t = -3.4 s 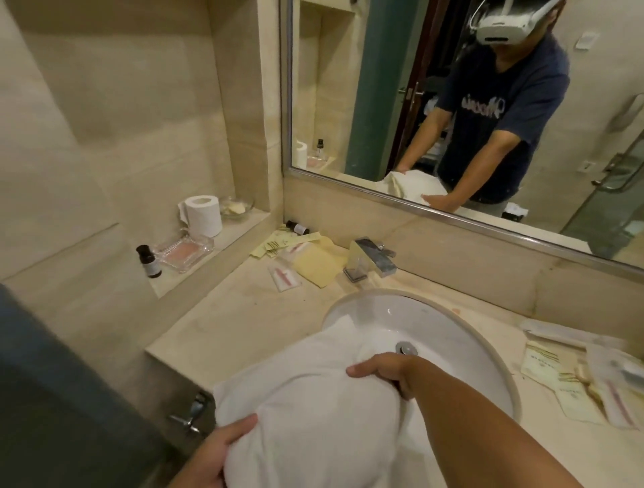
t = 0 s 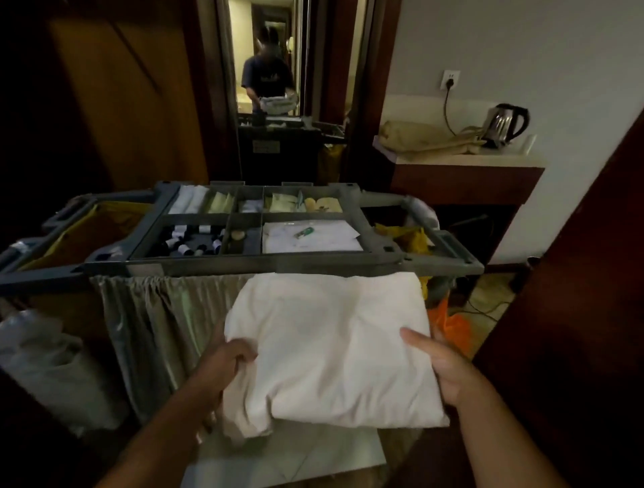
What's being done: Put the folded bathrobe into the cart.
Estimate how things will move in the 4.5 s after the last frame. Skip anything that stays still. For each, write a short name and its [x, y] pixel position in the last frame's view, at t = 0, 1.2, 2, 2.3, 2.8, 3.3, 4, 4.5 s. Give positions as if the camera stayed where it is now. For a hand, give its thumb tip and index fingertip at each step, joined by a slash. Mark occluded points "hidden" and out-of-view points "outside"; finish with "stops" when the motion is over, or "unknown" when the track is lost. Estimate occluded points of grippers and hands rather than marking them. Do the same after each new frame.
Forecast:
folded white bathrobe: [337, 350] [306, 380] [306, 368] [305, 364] [306, 365] [305, 355] stops
striped satin cart curtain: [166, 337] [166, 337] [166, 337] [166, 337] [166, 337] [166, 337] [166, 337] [185, 316]
left hand: [261, 349]/[247, 316] [278, 376]/[270, 368] [272, 355]/[265, 355] [283, 356]/[266, 348] [286, 372]/[271, 363] [276, 344]/[268, 341] [279, 345]/[264, 338] [268, 369]/[268, 368]
right hand: [394, 333]/[394, 315] [339, 370]/[342, 362] [333, 372]/[337, 362] [340, 353]/[344, 348] [337, 356]/[343, 357] [336, 343]/[342, 336] [336, 339]/[342, 337] [280, 378]/[282, 372]

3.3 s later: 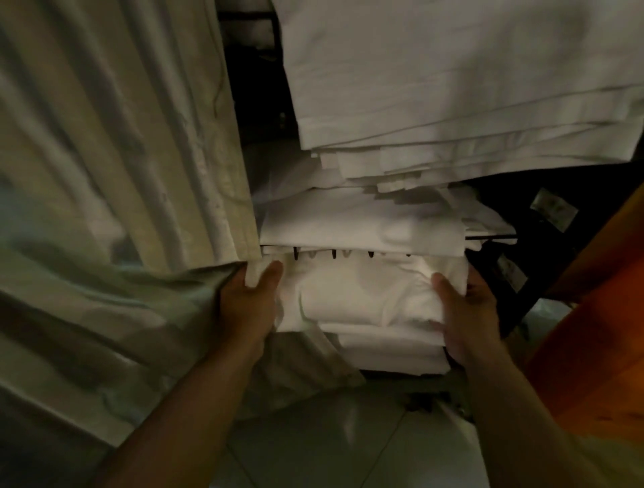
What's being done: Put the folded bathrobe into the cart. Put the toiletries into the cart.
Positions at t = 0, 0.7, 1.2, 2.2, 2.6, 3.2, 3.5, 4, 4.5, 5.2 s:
striped satin cart curtain: [121, 221] [121, 221] [112, 211] [80, 227] [71, 191] hidden hidden hidden hidden hidden
left hand: [277, 262]/[260, 258] [284, 264]/[251, 249] [257, 323]/[254, 322] [224, 363]/[224, 362] [255, 339]/[241, 352] unknown
right hand: [439, 272]/[450, 256] [432, 265]/[445, 263] [286, 350]/[294, 334] [247, 425]/[256, 426] [270, 344]/[257, 356] unknown

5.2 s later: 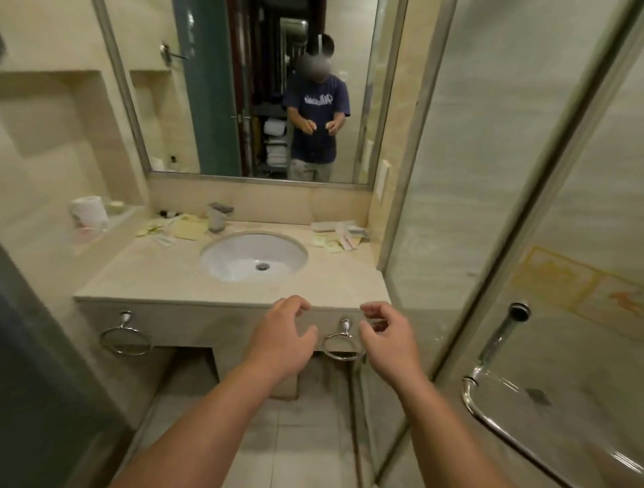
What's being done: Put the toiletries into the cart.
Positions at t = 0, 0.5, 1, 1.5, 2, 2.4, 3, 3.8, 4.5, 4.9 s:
cream sachet with gold stripes: [319, 241] [319, 241] [319, 241] [319, 237] [321, 236] [322, 242] [340, 191] [450, 141] hidden hidden
cream sachet with gold stripes: [333, 247] [333, 247] [333, 247] [330, 240] [330, 238] [334, 247] [358, 191] [486, 154] hidden hidden
left hand: [313, 324]/[311, 307] [309, 283]/[306, 272] [322, 252]/[314, 237] [323, 243]/[317, 237] [319, 241]/[319, 242] [315, 242]/[315, 240] [329, 188]/[330, 188] [418, 139]/[415, 145] unknown
right hand: [360, 322]/[358, 310] [331, 279]/[342, 267] [327, 251]/[339, 242] [329, 242]/[337, 241] [331, 240]/[334, 244] [337, 249]/[335, 250] [357, 193]/[355, 195] [461, 162]/[485, 155] unknown

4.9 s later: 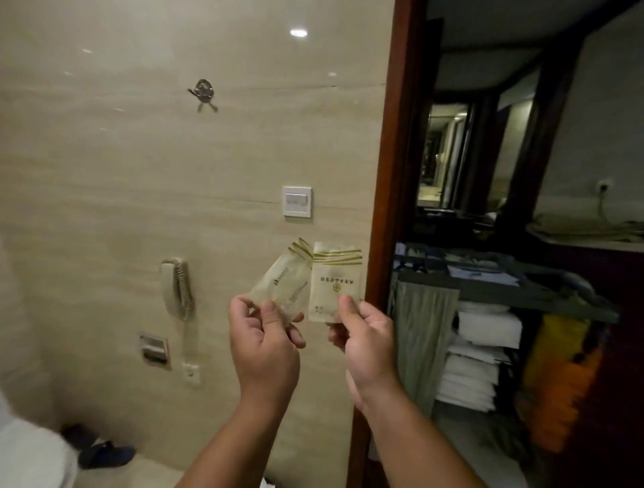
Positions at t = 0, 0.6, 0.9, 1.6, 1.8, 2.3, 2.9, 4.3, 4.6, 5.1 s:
cream sachet with gold stripes: [285, 281] [446, 251] [479, 240] [475, 228] [474, 230] [467, 238] [459, 252] hidden hidden hidden
cream sachet with gold stripes: [336, 282] [476, 256] [504, 245] [495, 233] [495, 232] [481, 241] [468, 256] hidden hidden hidden
left hand: [266, 299]/[272, 308] [434, 261]/[436, 265] [465, 251]/[469, 252] [466, 235]/[468, 235] [465, 236]/[467, 236] [460, 245]/[461, 244] [464, 260]/[460, 264] [439, 218]/[447, 209] [437, 244]/[444, 234] [429, 362]/[435, 354]
right hand: [343, 295]/[325, 301] [480, 266]/[468, 265] [504, 255]/[496, 253] [497, 238]/[491, 238] [497, 238]/[492, 238] [484, 246]/[480, 249] [468, 260]/[468, 263] [437, 214]/[434, 208] [426, 238]/[425, 235] [425, 340]/[412, 338]

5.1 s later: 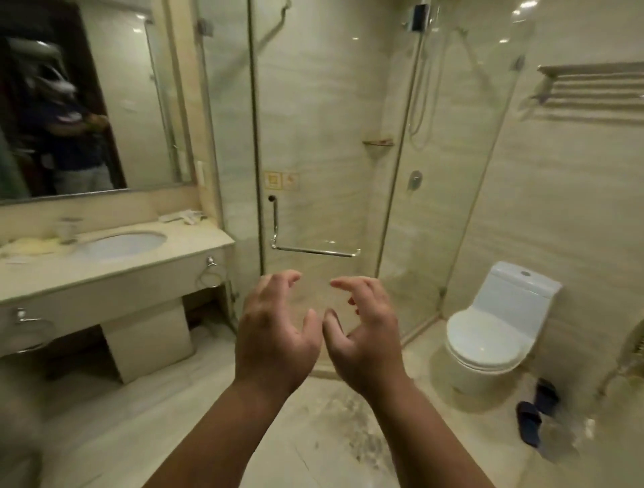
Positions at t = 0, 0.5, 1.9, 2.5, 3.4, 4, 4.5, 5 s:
frosted razor kit packet: hidden [194, 213] [194, 213] [194, 213] [185, 214] [152, 191] [98, 168] [32, 188]
frosted cotton swab kit packet: hidden [188, 218] [188, 218] [188, 218] [193, 212] [167, 191] [112, 171] [24, 193]
left hand: [309, 308]/[298, 277] [232, 260]/[215, 236] [180, 209]/[171, 203] [178, 229]/[173, 225] [173, 215]/[176, 217] [140, 189]/[144, 189] [81, 167]/[79, 173] [17, 204]/[13, 209]
right hand: [325, 309]/[325, 281] [240, 262]/[239, 240] [186, 209]/[188, 201] [186, 226]/[197, 219] [188, 213]/[194, 215] [165, 193]/[164, 195] [110, 172]/[107, 177] [30, 195]/[29, 199]

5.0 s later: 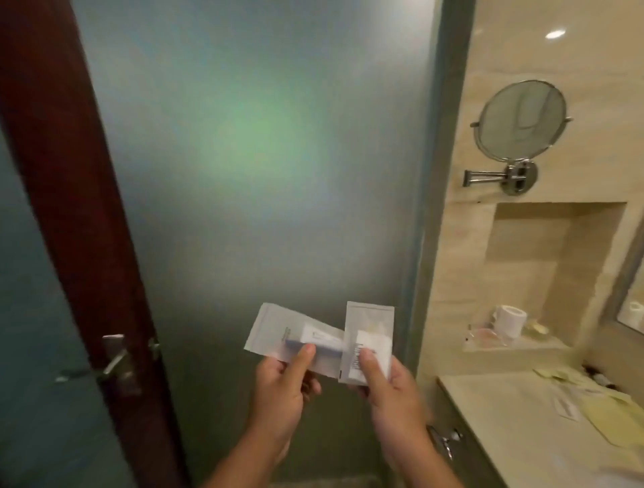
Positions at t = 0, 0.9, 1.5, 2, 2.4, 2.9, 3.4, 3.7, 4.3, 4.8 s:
frosted razor kit packet: [297, 340] outside outside outside outside hidden hidden outside outside outside
frosted cotton swab kit packet: [367, 342] outside outside outside outside outside outside outside outside outside
left hand: [304, 344]/[308, 345] outside outside outside outside outside unknown
right hand: [356, 349]/[342, 351] outside outside outside outside outside outside outside outside outside

